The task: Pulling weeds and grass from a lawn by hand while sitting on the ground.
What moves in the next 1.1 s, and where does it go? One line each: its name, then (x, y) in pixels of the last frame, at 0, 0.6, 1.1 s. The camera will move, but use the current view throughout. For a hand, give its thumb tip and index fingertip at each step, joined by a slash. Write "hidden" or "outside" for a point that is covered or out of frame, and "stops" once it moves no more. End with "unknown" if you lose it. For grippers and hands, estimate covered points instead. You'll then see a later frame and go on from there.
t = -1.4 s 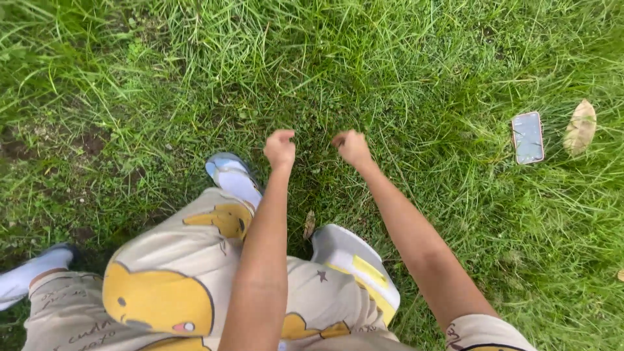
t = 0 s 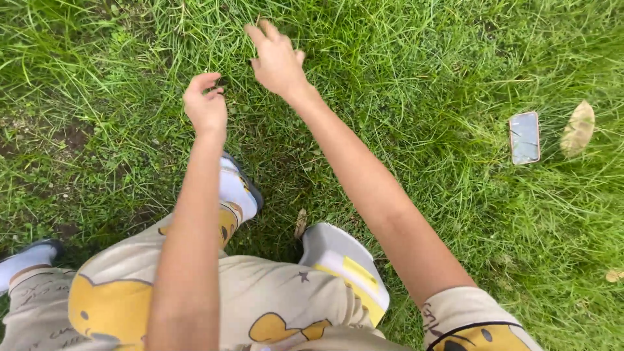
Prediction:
small dark clump of weeds: (220, 84) (261, 180) (205, 193)
left hand: (220, 105)/(225, 81) (257, 188)/(264, 185) (206, 202)/(193, 171)
right hand: (261, 63)/(249, 33) (266, 175)/(262, 180) (270, 184)/(255, 171)

